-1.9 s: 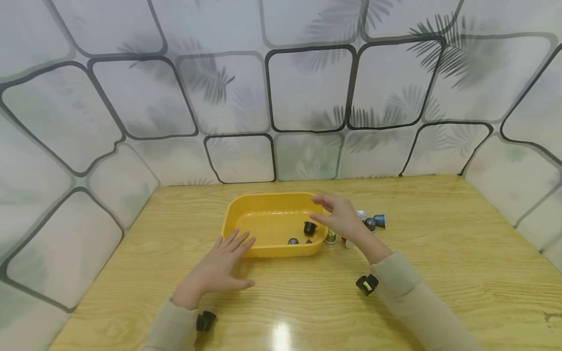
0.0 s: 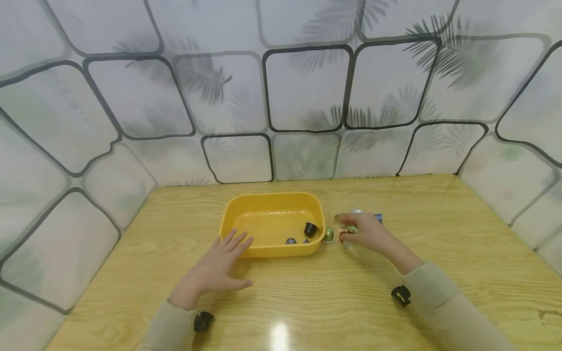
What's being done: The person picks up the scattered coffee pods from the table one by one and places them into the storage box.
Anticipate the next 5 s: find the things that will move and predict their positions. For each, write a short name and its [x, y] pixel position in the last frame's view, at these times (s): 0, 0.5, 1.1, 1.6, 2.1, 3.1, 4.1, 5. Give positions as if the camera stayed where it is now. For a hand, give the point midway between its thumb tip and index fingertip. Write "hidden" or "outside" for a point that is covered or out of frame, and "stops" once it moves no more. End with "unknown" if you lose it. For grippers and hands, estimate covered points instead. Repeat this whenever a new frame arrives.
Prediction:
red coffee pod: [344, 239] [344, 239] [343, 238] [344, 241] [346, 242] [345, 227] [323, 216] [303, 210]
right hand: [339, 229] [344, 238] [341, 242] [341, 244] [342, 246] [338, 230] [318, 217] [298, 211]

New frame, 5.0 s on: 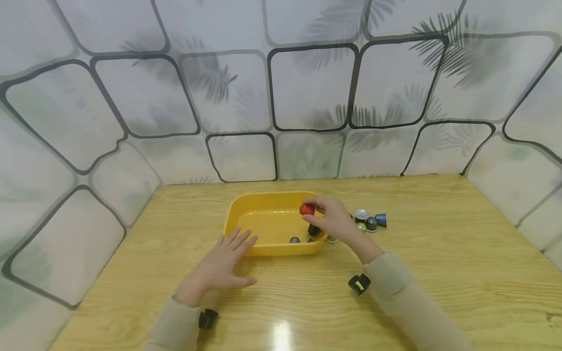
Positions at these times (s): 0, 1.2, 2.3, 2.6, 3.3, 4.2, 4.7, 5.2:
right hand: [302, 210] [305, 210] [350, 203] [362, 205] [374, 206] [375, 216] [379, 224] [381, 225]

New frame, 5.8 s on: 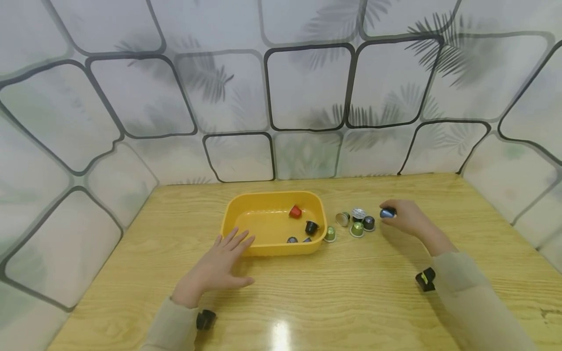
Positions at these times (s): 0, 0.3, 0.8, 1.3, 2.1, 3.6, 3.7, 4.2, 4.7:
blue coffee pod: [387, 213] [382, 205] [381, 197] [371, 202] [328, 209] [288, 222] stops
right hand: [380, 212] [376, 204] [374, 195] [363, 201] [322, 209] [303, 210] [303, 211] [308, 210] [319, 209]

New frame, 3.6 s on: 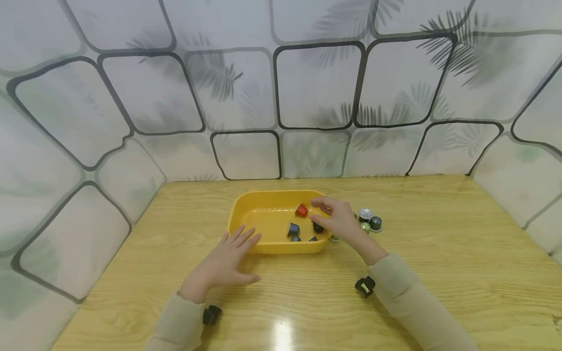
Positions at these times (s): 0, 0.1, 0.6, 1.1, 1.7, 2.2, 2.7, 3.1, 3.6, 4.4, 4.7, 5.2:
green coffee pod: [365, 228] [365, 228] [365, 228] [365, 228] [365, 228] [365, 228] [365, 228] [365, 228] [363, 231] [361, 239] [357, 236] [353, 221]
right hand: [310, 209] [310, 210] [315, 209] [326, 209] [345, 210] [352, 211] [355, 214] [358, 221] [358, 230] [357, 239] [353, 236] [349, 222]

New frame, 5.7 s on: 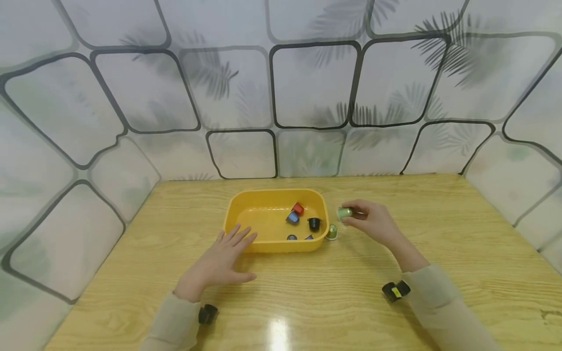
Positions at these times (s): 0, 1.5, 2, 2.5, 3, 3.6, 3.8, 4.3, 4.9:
green coffee pod: [344, 213] [281, 211] [275, 214] [274, 215] [266, 238] stops
right hand: [341, 213] [278, 212] [272, 213] [272, 214] [275, 213] [290, 213] [296, 214] [313, 216] [330, 218]

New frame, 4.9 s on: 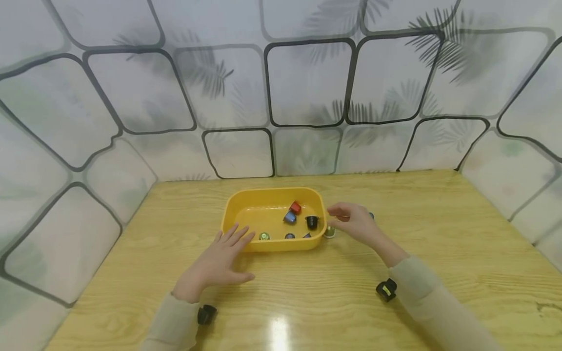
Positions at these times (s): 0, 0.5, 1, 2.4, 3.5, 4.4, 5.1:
green coffee pod: [329, 232] [329, 232] [329, 232] [330, 233] [336, 216] [320, 213] [287, 209]
right hand: [327, 216] [332, 216] [330, 218] [328, 233] [334, 217] [317, 212] [285, 210]

